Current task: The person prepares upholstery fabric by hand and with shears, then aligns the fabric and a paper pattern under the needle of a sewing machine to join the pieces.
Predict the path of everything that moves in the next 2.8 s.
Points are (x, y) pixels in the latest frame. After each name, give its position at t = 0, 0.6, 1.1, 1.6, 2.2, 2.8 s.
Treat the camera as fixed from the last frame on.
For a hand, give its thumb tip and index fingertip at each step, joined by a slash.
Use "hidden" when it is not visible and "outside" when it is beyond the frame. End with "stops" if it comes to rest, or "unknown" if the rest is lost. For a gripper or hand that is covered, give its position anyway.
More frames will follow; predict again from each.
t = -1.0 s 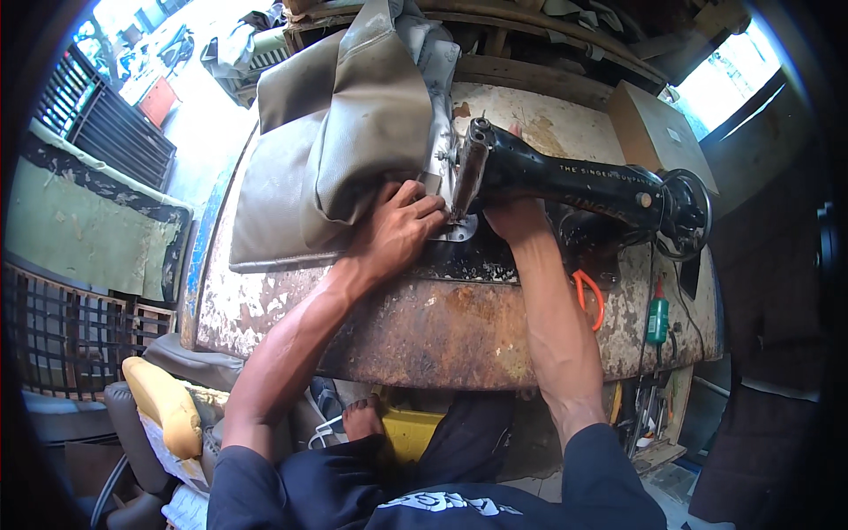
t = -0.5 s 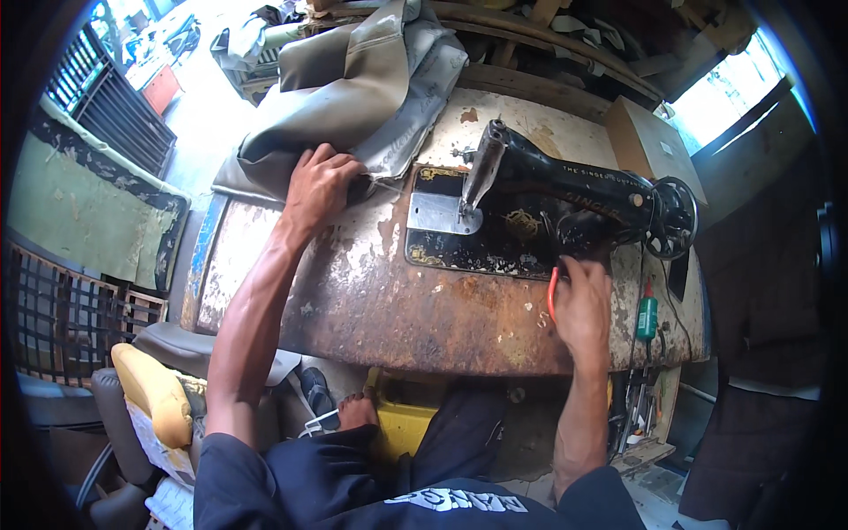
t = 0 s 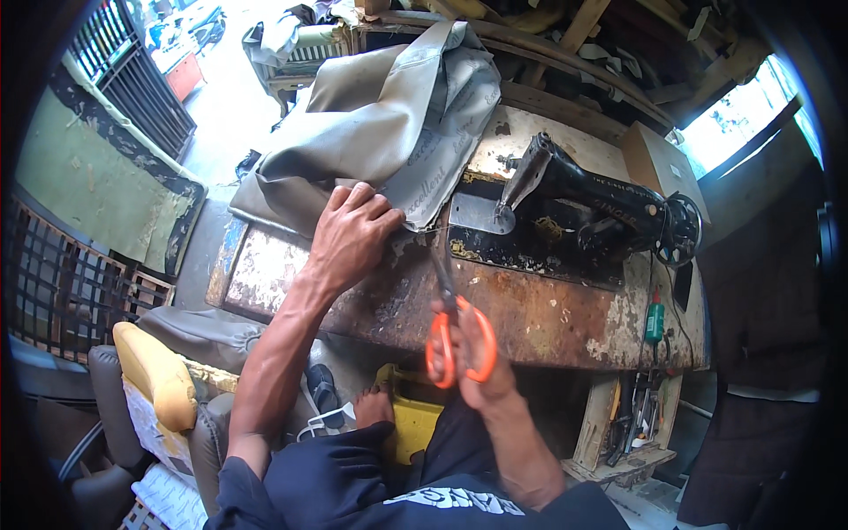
grey-brown vinyl upholstery cover: (374, 132) (357, 148) (300, 231) (272, 258) (307, 293) (350, 281)
orange-handled shears: (450, 306) (524, 286) (569, 267) stops
left hand: (382, 229)/(393, 218) (291, 167)/(259, 150) (392, 502)/(435, 486) (255, 373)/(221, 353) (260, 429)/(240, 424) (202, 363)/(193, 357)
right hand: (466, 311)/(437, 303) (512, 313)/(534, 284) (288, 310)/(293, 249) (383, 382)/(389, 350) (492, 404)/(482, 371) (557, 297)/(562, 287)

